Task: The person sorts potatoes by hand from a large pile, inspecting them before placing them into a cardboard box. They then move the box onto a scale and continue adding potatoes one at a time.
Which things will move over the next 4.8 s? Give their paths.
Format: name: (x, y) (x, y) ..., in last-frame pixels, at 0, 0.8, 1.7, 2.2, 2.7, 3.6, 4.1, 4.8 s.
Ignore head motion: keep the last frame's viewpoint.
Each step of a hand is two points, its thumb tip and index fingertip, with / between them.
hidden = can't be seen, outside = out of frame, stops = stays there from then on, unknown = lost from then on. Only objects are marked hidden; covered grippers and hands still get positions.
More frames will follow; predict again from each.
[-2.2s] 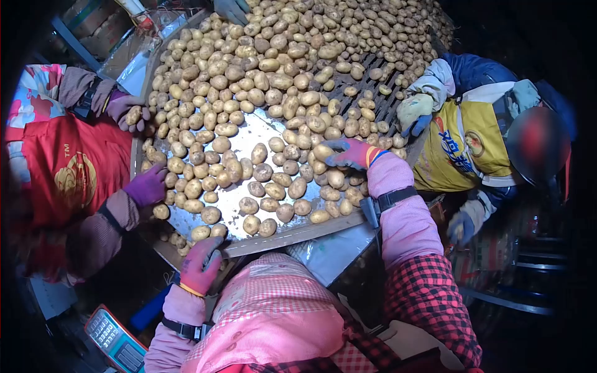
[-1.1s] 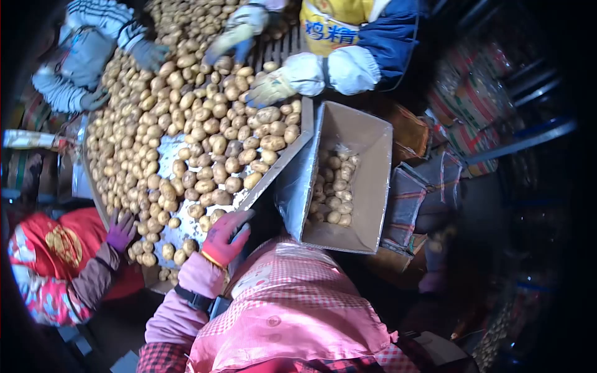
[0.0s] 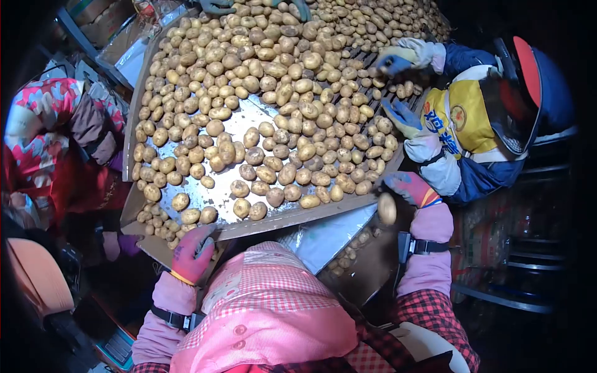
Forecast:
round yellow potato: hidden hidden hidden (265, 135) (332, 185) (395, 283) hidden hidden
left hand: (212, 246)/(212, 230) (206, 246)/(204, 227) (190, 257)/(184, 239) (190, 261)/(184, 243) (232, 245)/(236, 229) (264, 243)/(270, 227) (239, 236)/(244, 220) (198, 242)/(196, 225)
right hand: (381, 182)/(379, 171) (269, 205)/(264, 180) (256, 132)/(270, 108) (261, 141)/(264, 122) (349, 182)/(324, 182) (405, 280)/(399, 275) (403, 231)/(408, 222) (399, 106)/(410, 98)

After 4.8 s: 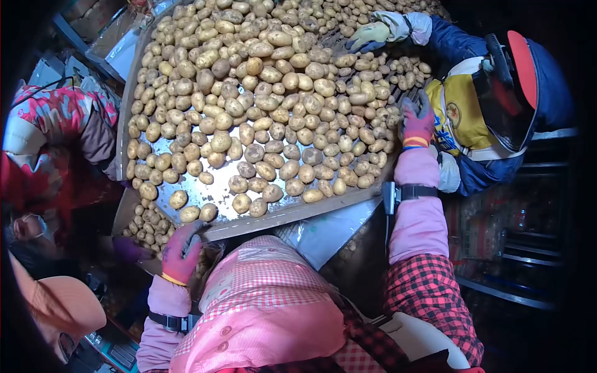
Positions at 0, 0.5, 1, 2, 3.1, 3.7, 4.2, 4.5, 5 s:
yellow potato: hidden hidden hidden (235, 243) (245, 240) (272, 217) hidden hidden hidden
left hand: (199, 243)/(196, 226) (207, 236)/(207, 221) (215, 240)/(216, 222) (221, 231)/(241, 232) (250, 248)/(258, 222) (239, 232)/(241, 198) (230, 257)/(234, 232) (207, 259)/(209, 237) (201, 266)/(204, 246)
right hand: (403, 101)/(413, 93) (303, 162)/(316, 144) (314, 169)/(311, 145) (225, 268)/(213, 225) (303, 239)/(319, 212) (259, 226)/(262, 199) (267, 138)/(273, 111) (250, 121)/(249, 101) (256, 118)/(263, 94)

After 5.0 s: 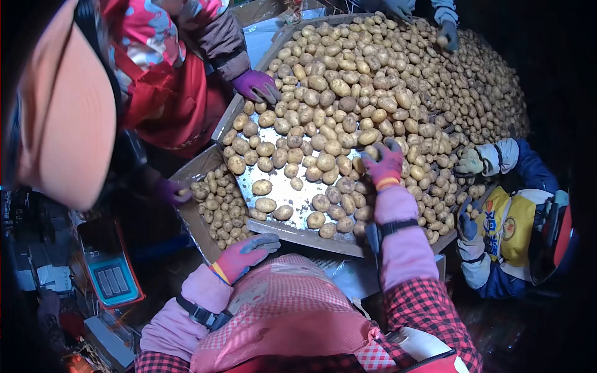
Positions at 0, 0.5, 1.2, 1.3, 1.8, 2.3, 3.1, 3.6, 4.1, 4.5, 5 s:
slim curved potato: (371, 152) (331, 232) (278, 201) (284, 189) (258, 193) (240, 201) (244, 209) (253, 197) (301, 258) (332, 287) (376, 345)
oblong potato: hidden hidden (362, 163) (314, 196) (271, 204) (254, 211) (254, 220) (263, 211) (293, 236) (323, 273) (383, 331)
large oval potato: (368, 137) (368, 137) (368, 137) (368, 137) (343, 154) (296, 178) (277, 204) (304, 191) (309, 227) (339, 266) (396, 335)
left hand: (266, 253)/(275, 238) (333, 251)/(341, 226) (277, 187)/(301, 196) (284, 177)/(307, 185) (249, 179)/(279, 179) (231, 186)/(262, 180) (237, 192)/(264, 184) (250, 193)/(270, 174) (271, 219)/(277, 201) (297, 234)/(306, 228) (319, 220)/(324, 217)
right hand: (364, 158)/(377, 141) (334, 237)/(333, 222) (359, 171)/(361, 155) (348, 183)/(355, 166) (357, 160)/(344, 142) (292, 191)/(293, 158) (283, 222)/(280, 184) (302, 195)/(298, 180) (314, 216)/(303, 230) (351, 257)/(327, 260) (404, 338)/(393, 318)

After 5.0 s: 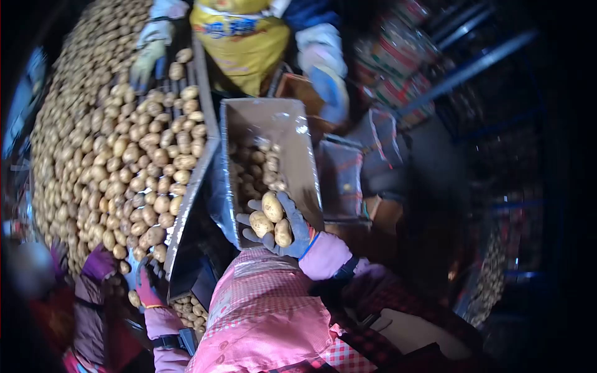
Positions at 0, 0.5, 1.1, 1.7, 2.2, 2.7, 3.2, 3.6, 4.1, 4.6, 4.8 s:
slim curved potato: (283, 233) (385, 223) hidden hidden hidden hidden hidden hidden hidden hidden hidden
oblong potato: (261, 224) (376, 211) hidden hidden hidden hidden hidden hidden hidden hidden hidden
large oval potato: (272, 206) (385, 202) hidden hidden hidden hidden hidden hidden hidden hidden hidden
yellow potato: hidden hidden hidden hidden hidden (142, 188) (365, 198) hidden hidden hidden hidden
left hand: (143, 268)/(146, 258) (143, 270)/(147, 259) (154, 309)/(159, 292) (177, 347)/(170, 335) (168, 350)/(166, 338) (146, 311)/(147, 295) (143, 280)/(148, 269) (143, 285)/(148, 272) (156, 337)/(154, 323) (145, 329)/(148, 315) (137, 313)/(139, 299)
right hand: (285, 192)/(251, 203) (392, 199)/(386, 210) (290, 140)/(297, 120) (115, 247)/(94, 238) (98, 227)/(104, 215) (139, 171)/(135, 182) (354, 198)/(352, 193) (382, 192)/(379, 193) (143, 212)/(128, 192) (112, 152)/(111, 136) (119, 204)/(113, 194)

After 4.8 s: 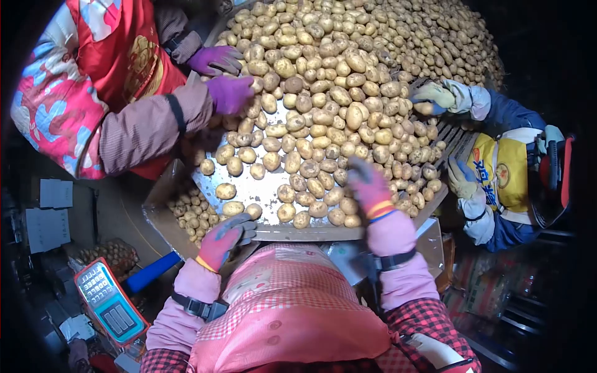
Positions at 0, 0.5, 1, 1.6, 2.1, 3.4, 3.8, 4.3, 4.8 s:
yellow potato: hidden (298, 123) (234, 234) hidden hidden hidden hidden hidden hidden
round yellow potato: hidden hidden hidden hidden hidden (338, 206) (300, 211) (281, 210) hidden
left hand: (236, 229)/(246, 217) (227, 233)/(236, 219) (233, 240)/(241, 219) (189, 254)/(205, 252) (213, 220)/(234, 229) (306, 206)/(320, 216) (307, 205)/(319, 210) (273, 196)/(293, 203) (170, 236)/(191, 240)
right hand: (352, 173)/(354, 157) (284, 158)/(289, 140) (251, 215)/(253, 197) (340, 211)/(346, 198) (337, 221)/(338, 208) (336, 213)/(337, 196) (388, 176)/(392, 165) (387, 187)/(392, 174) (386, 197)/(392, 184)

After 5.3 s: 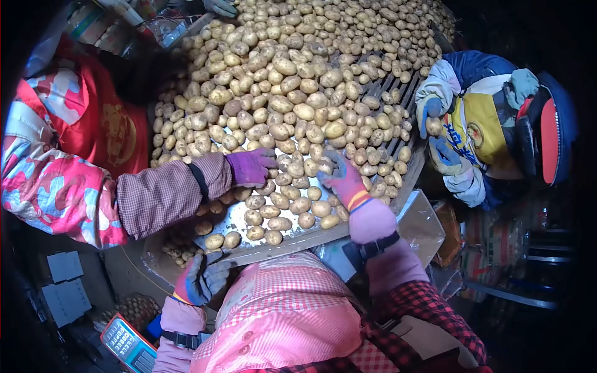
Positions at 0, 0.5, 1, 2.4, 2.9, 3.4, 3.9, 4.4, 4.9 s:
large yellow potato: hidden hidden hidden (321, 169) (312, 200) (351, 238) (388, 282) (452, 298) hidden
left hand: (194, 254)/(219, 254) (242, 233)/(261, 236) (256, 225)/(273, 229) (271, 211)/(288, 211) (261, 226)/(282, 222) (250, 230)/(262, 227) (246, 233)/(255, 225) stops
right hand: (319, 176)/(326, 150) (340, 177)/(337, 168) (307, 138)/(314, 122) (337, 163)/(303, 165) (322, 203)/(305, 184) (345, 255)/(349, 222) (393, 285)/(385, 276) (445, 299)/(444, 292) (399, 249)/(397, 238)

